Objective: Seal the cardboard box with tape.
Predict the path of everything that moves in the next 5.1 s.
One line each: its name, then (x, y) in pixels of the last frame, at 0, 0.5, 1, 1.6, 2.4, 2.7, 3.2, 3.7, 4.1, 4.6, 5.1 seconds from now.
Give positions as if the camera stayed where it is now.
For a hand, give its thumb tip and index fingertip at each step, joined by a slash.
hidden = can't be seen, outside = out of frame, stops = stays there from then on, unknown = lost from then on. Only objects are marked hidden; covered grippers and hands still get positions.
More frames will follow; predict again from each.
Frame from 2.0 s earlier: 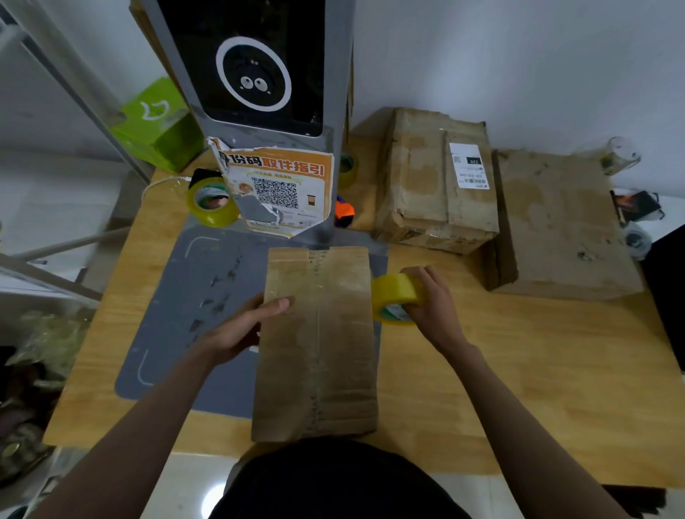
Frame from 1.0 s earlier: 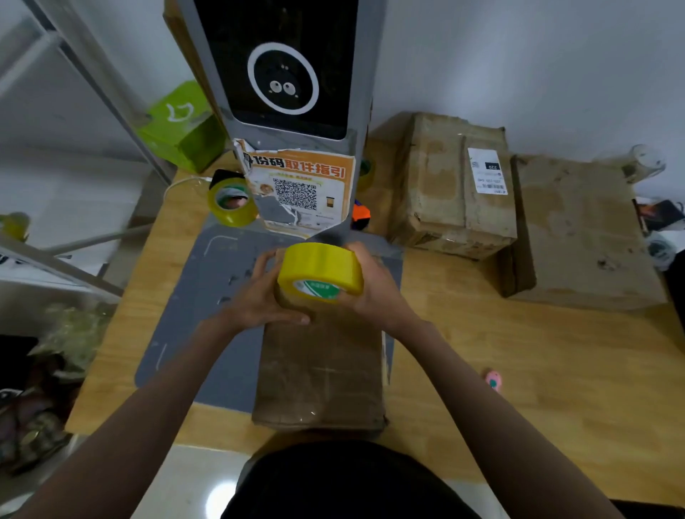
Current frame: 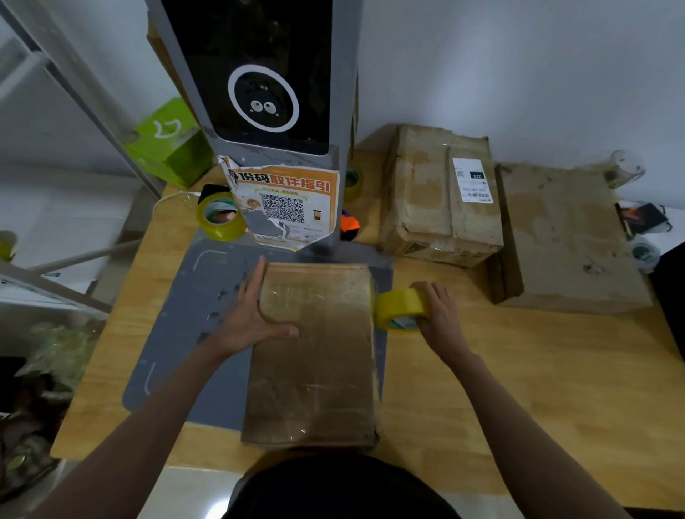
long cardboard box with shipping label: (314, 355) (333, 353) (353, 372) (341, 367) (346, 365) (345, 364) (352, 371) stops
yellow tape roll: (401, 308) (419, 300) (355, 290) (423, 280) (423, 303) (419, 303) (425, 302) (432, 303) (432, 302) (423, 298) (439, 297)
small pink cutter: (484, 396) (484, 396) (484, 396) (484, 396) (484, 396) (484, 396) (490, 373) (496, 351) (501, 334) (441, 300) (421, 292)
left hand: (298, 331)/(269, 259) (295, 300)/(308, 311) (311, 305)/(299, 262) (326, 336)/(325, 266) (342, 292)/(334, 262) (352, 296)/(334, 265) (415, 297)/(405, 282) (416, 296)/(405, 281) (417, 296)/(413, 289) (412, 282)/(410, 293) (412, 283)/(407, 294)
right hand: (418, 322)/(410, 292) (437, 312)/(431, 276) (362, 306)/(357, 253) (438, 282)/(427, 258) (437, 319)/(431, 282) (430, 316)/(427, 282) (430, 320)/(440, 275) (490, 389)/(483, 384) (481, 327)/(476, 321) (417, 293)/(424, 300) (403, 290)/(408, 290)

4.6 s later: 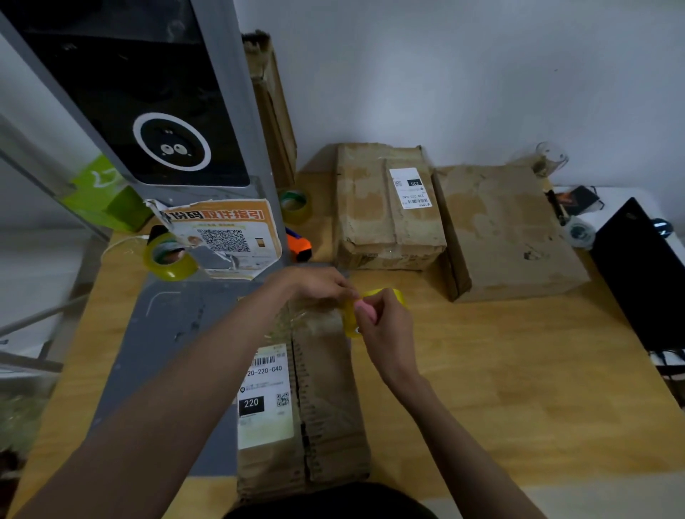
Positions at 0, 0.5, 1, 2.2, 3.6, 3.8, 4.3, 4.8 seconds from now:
yellow tape roll: (371, 308) (385, 305) (370, 310) (377, 300) (387, 359) (385, 368) (389, 372) (389, 359)
small pink cutter: (366, 310) (348, 306) (358, 338) (410, 321) hidden (437, 399) hidden hidden
left hand: (359, 295)/(359, 306) (359, 295)/(355, 307) (356, 294)/(346, 306) (351, 273)/(353, 267) (362, 320)/(371, 327) (357, 341)/(375, 337) (356, 351)/(375, 345) (371, 336)/(368, 334)
right hand: (360, 305)/(367, 311) (346, 304)/(351, 303) (354, 343)/(361, 339) (371, 329)/(392, 310) (391, 364)/(397, 363) (423, 360)/(410, 361) (418, 393)/(420, 381) (391, 387)/(396, 372)

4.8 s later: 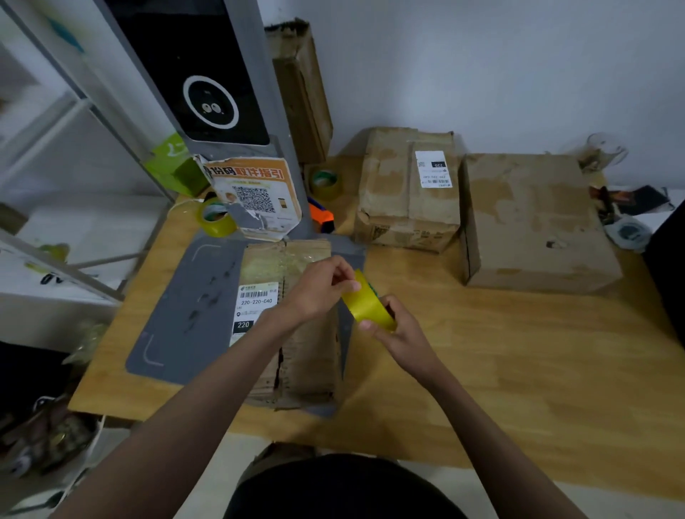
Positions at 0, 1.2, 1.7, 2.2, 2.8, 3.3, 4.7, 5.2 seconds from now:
long cardboard box with shipping label: (287, 323) (287, 323) (287, 323) (287, 323) (280, 324) (313, 296) (281, 299) (286, 298)
yellow tape roll: (367, 303) (397, 336) (392, 342) (370, 351) (365, 347) (332, 303) (368, 316) (369, 325)
left hand: (355, 282)/(352, 279) (219, 324)/(218, 335) (225, 339)/(225, 348) (249, 330)/(225, 314) (259, 330)/(268, 335) (269, 308)/(271, 312) (251, 352)/(257, 282) (259, 314)/(244, 274)
right hand: (360, 323)/(373, 317) (373, 314)/(400, 325) (368, 323)/(397, 332) (350, 332)/(382, 341) (347, 333)/(375, 340) (325, 330)/(325, 285) (387, 329)/(370, 297) (381, 337)/(371, 306)

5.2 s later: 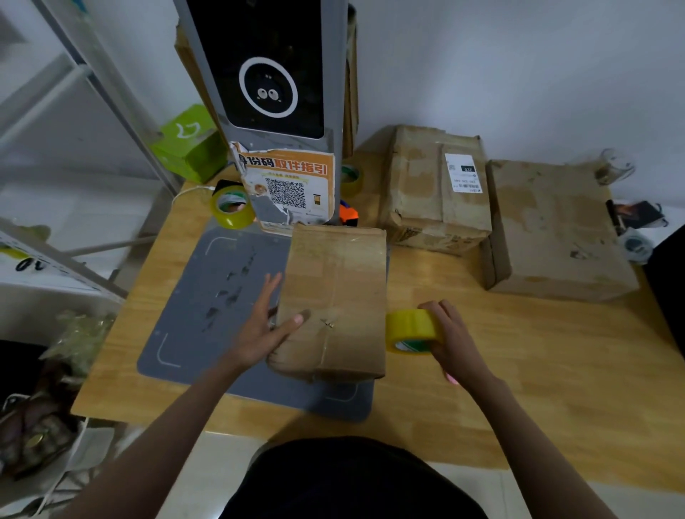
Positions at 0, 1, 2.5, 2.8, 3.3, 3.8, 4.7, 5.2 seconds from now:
long cardboard box with shipping label: (332, 302) (332, 302) (345, 283) (352, 292) (355, 292) (354, 295) (326, 282) (334, 284)
yellow tape roll: (412, 331) (417, 333) (344, 302) (451, 299) (445, 311) (438, 319) (314, 284) (427, 306)
left hand: (304, 317)/(284, 274) (295, 307)/(301, 331) (338, 347)/(318, 271) (337, 347)/(331, 286) (339, 346)/(332, 286) (332, 340)/(328, 311) (305, 323)/(294, 265) (308, 325)/(308, 273)
right hand: (424, 343)/(416, 312) (391, 347)/(387, 346) (357, 310)/(374, 279) (473, 310)/(472, 273) (470, 323)/(461, 290) (423, 329)/(425, 323) (323, 292)/(349, 278) (449, 318)/(443, 283)

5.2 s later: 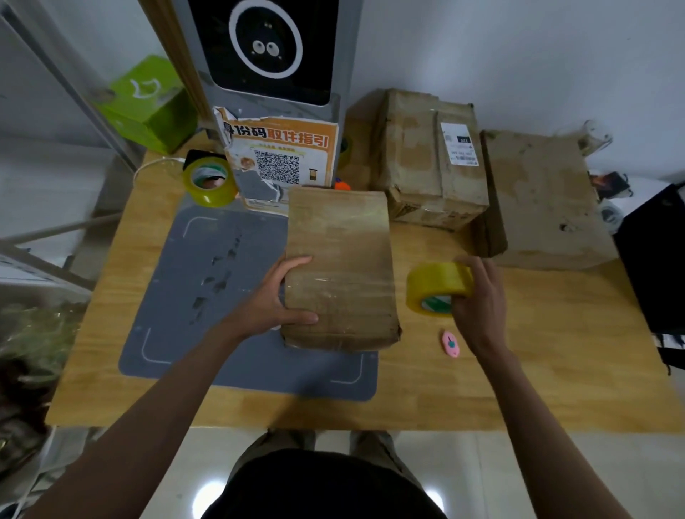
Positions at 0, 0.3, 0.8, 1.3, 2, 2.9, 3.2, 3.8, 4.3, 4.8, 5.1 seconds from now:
long cardboard box with shipping label: (340, 269) (339, 268) (337, 268) (357, 268) (346, 279) (354, 278) stops
yellow tape roll: (439, 288) (431, 292) (419, 298) (414, 260) (358, 286) (445, 287) (435, 292) (432, 294) (439, 294) (435, 296) (429, 294)
small pink cutter: (449, 344) (449, 344) (449, 344) (449, 344) (449, 344) (449, 344) (449, 344) (449, 344) (450, 345) (462, 317) (472, 294)
left hand: (319, 315)/(312, 259) (319, 314)/(312, 257) (309, 274)/(293, 269) (309, 309)/(319, 314) (342, 340)/(322, 269) (340, 339)/(324, 272) (340, 337)/(319, 274) (440, 300)/(430, 258) (436, 299)/(415, 280) (438, 290)/(420, 284) (436, 279)/(420, 279)
right hand: (461, 300)/(456, 264) (455, 307)/(448, 270) (415, 307)/(418, 297) (424, 267)/(435, 249) (376, 296)/(384, 267) (472, 297)/(456, 264) (464, 305)/(446, 273) (444, 306)/(447, 267) (448, 332)/(453, 320) (466, 315)/(467, 326) (474, 293)/(465, 282)

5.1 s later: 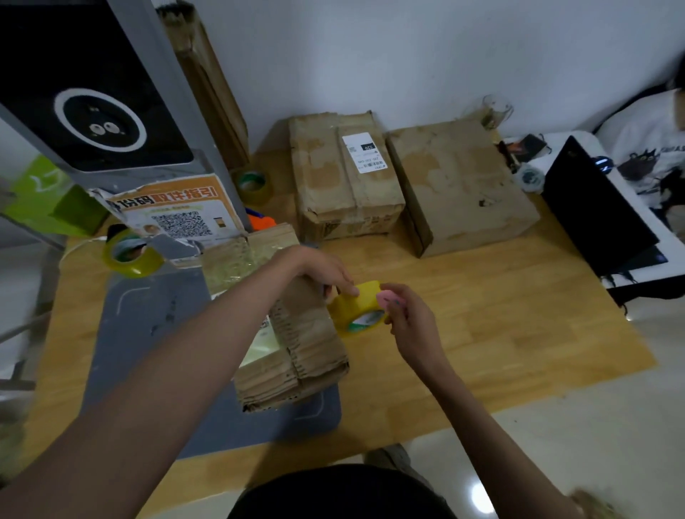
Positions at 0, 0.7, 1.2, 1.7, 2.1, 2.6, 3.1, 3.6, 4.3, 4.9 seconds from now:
yellow tape roll: (359, 307) (372, 299) (374, 296) (358, 300) (352, 299) (360, 302) (399, 275) (417, 268) (446, 293) (445, 295)
small pink cutter: (389, 299) (339, 300) (341, 301) (353, 327) (382, 342) (390, 327) stops
left hand: (358, 292)/(349, 294) (332, 282)/(338, 300) (333, 283)/(341, 302) (352, 289)/(350, 295) (349, 286)/(339, 290) (365, 292)/(358, 290) (401, 272)/(378, 238) (400, 238)/(405, 241) (429, 260)/(429, 262) (425, 266)/(430, 262)
right hand: (391, 297)/(382, 288) (338, 297)/(341, 293) (340, 298)/(340, 295) (353, 328)/(352, 325) (387, 344)/(382, 338) (375, 320)/(367, 284) (395, 306)/(404, 292) (417, 294)/(420, 283) (435, 295)/(444, 272) (442, 299)/(456, 284)

